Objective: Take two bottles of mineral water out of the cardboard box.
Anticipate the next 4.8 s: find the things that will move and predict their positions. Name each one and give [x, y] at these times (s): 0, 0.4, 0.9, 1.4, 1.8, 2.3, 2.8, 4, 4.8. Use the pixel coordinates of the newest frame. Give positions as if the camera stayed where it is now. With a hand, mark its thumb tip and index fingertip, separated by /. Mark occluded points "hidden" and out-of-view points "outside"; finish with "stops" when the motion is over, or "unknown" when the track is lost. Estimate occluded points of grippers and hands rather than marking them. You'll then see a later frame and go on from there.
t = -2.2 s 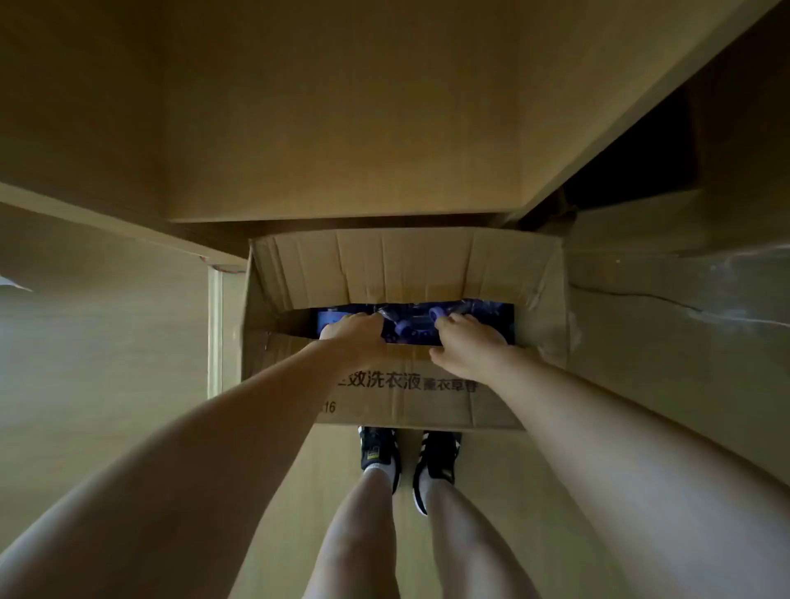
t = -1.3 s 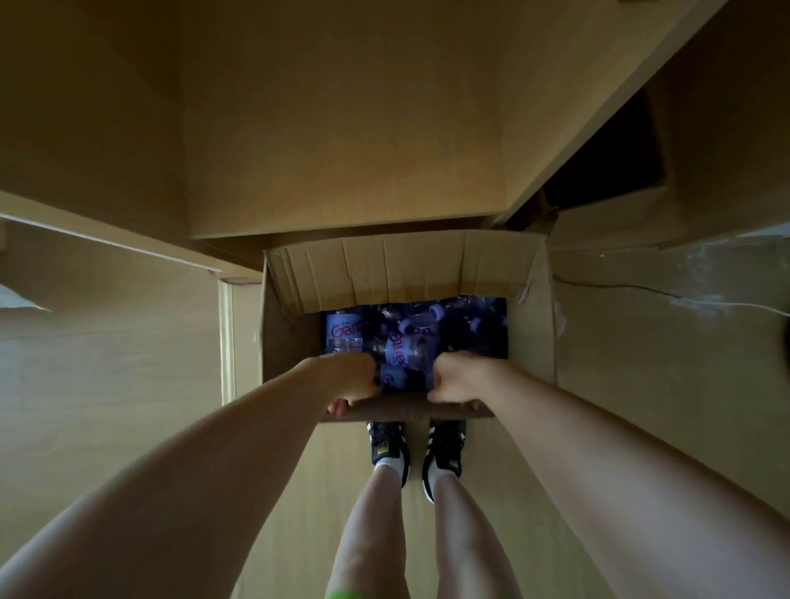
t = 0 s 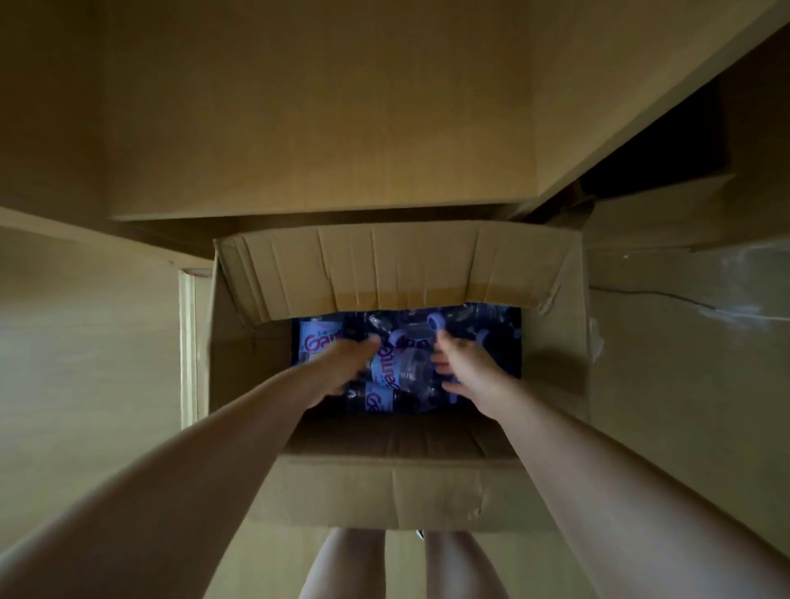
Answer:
brown cardboard box: [401, 356] [400, 356] [397, 348] [396, 350] [402, 350] [405, 346] [403, 347] [373, 345] [389, 355]
left hand: [378, 334]/[373, 350] [324, 296]/[329, 307] [338, 294]/[303, 257] [343, 294]/[337, 225] [314, 377]/[326, 350] [278, 356]/[292, 344] [313, 361]/[317, 357] [195, 322]/[219, 331] [330, 330]/[347, 333]
right hand: [436, 328]/[426, 349] [467, 287]/[456, 299] [444, 262]/[470, 244] [430, 295]/[449, 229] [389, 379]/[393, 371] [295, 385]/[304, 383] [317, 381]/[320, 390] [217, 381]/[190, 358] [464, 384]/[455, 365]

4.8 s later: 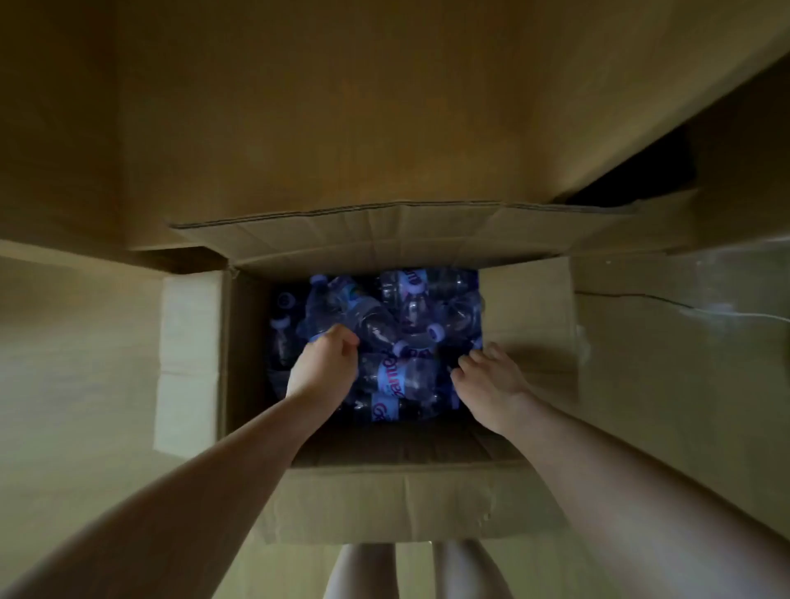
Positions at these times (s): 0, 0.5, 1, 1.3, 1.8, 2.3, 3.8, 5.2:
brown cardboard box: [397, 364] [389, 353] [407, 356] [414, 363] [428, 344] [416, 354] [405, 357] [405, 357]
water bottle with blue cap: [395, 375] [395, 375] [395, 375] [395, 375] [395, 375] [395, 375] [413, 390] [377, 341]
left hand: [344, 343]/[359, 345] [451, 392]/[460, 407] [513, 366]/[522, 372] [583, 353]/[575, 338] [579, 349]/[555, 344] [482, 382]/[472, 392] [414, 361]/[409, 383] [398, 343]/[376, 332]
right hand: [469, 388]/[460, 371] [478, 395]/[474, 388] [545, 371]/[533, 345] [569, 392]/[599, 360] [570, 370]/[571, 366] [576, 391]/[597, 361] [420, 414]/[419, 413] [471, 329]/[467, 288]

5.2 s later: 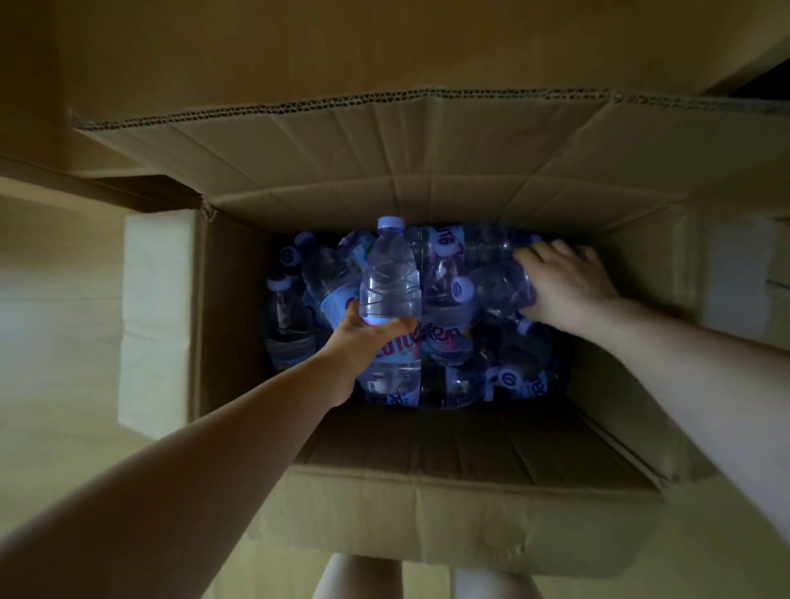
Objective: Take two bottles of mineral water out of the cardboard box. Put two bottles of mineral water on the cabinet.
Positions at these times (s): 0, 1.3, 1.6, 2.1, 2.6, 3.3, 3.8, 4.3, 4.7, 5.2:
water bottle with blue cap: [391, 315] [383, 334] [396, 350] [312, 390] hidden hidden hidden hidden hidden hidden
water bottle with blue cap: [509, 285] [494, 323] [495, 317] [443, 364] hidden hidden hidden hidden hidden hidden
left hand: [417, 320]/[391, 304] [407, 343]/[377, 327] [421, 363]/[398, 338] [348, 404]/[314, 378] unknown
right hand: [514, 307]/[513, 254] [452, 351]/[517, 328] [455, 334]/[517, 336] [410, 389]/[442, 363] unknown

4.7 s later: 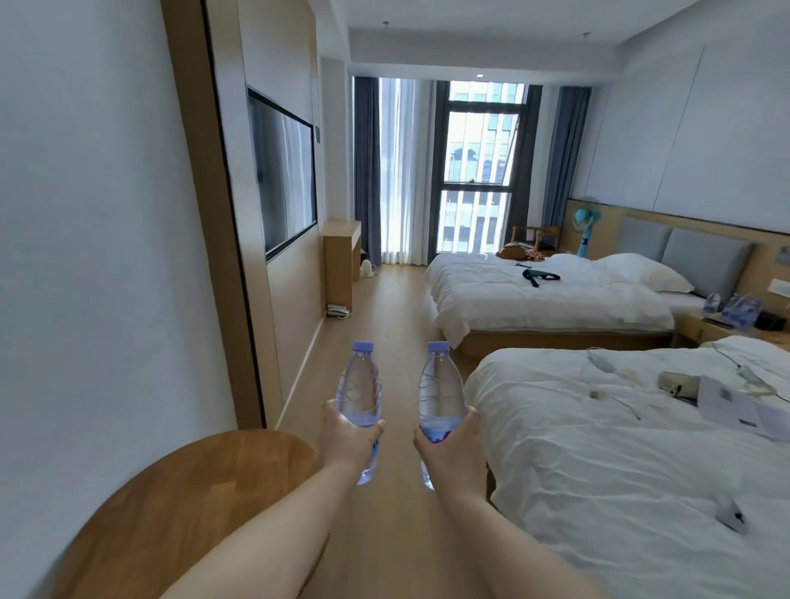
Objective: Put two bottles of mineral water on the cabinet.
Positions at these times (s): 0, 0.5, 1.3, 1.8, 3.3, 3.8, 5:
water bottle with blue cap: [360, 413] [393, 316] [379, 251] [381, 235] [373, 211] [360, 209] [332, 213]
water bottle with blue cap: [441, 415] [442, 316] [412, 255] [406, 236] [385, 209] [370, 207] [333, 211]
left hand: [382, 419]/[345, 405] [405, 329]/[380, 324] [385, 261]/[369, 263] [386, 245]/[374, 246] [375, 218]/[368, 218] [361, 215]/[356, 216] [329, 222]/[329, 222]
right hand: [408, 424]/[456, 402] [425, 326]/[454, 319] [404, 265]/[419, 261] [400, 245]/[412, 243] [381, 218]/[386, 215] [367, 215]/[370, 214] [331, 223]/[329, 223]

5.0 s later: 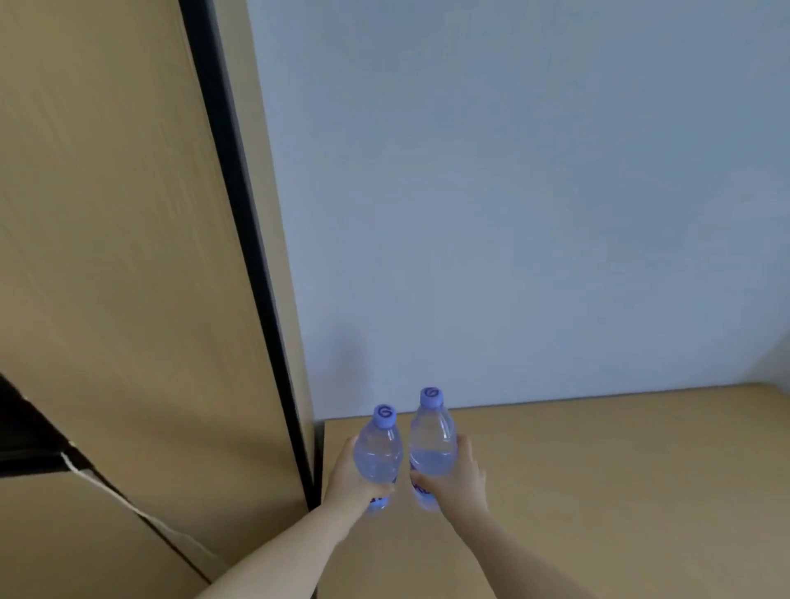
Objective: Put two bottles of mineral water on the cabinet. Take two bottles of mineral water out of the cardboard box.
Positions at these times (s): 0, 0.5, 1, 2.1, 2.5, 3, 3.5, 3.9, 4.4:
water bottle with blue cap: [379, 457] [367, 413] [367, 399] [351, 422] hidden hidden hidden hidden hidden
water bottle with blue cap: [432, 448] [412, 407] [407, 395] [393, 421] hidden hidden hidden hidden hidden
left hand: [385, 468]/[385, 467] [380, 443]/[373, 429] [384, 428]/[367, 393] outside outside unknown
right hand: [420, 474]/[438, 457] [398, 443]/[409, 443] [391, 433]/[409, 400] [225, 591]/outside outside outside unknown

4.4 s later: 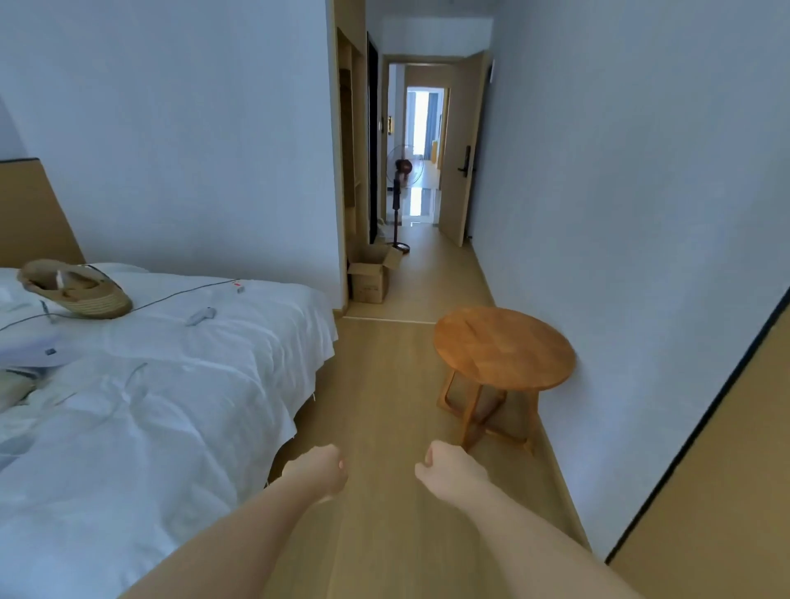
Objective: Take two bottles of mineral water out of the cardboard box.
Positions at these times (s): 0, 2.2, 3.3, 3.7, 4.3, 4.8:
left hand: [337, 460]/[333, 473] [378, 216]/[377, 221] [382, 207]/[381, 208] [374, 203]/[374, 199] [368, 221]/[368, 225] [374, 256]/[375, 252]
right hand: [417, 459]/[427, 464] [396, 215]/[401, 218] [398, 207]/[399, 211] [389, 205]/[391, 208] [375, 219]/[378, 215] [374, 255]/[374, 257]

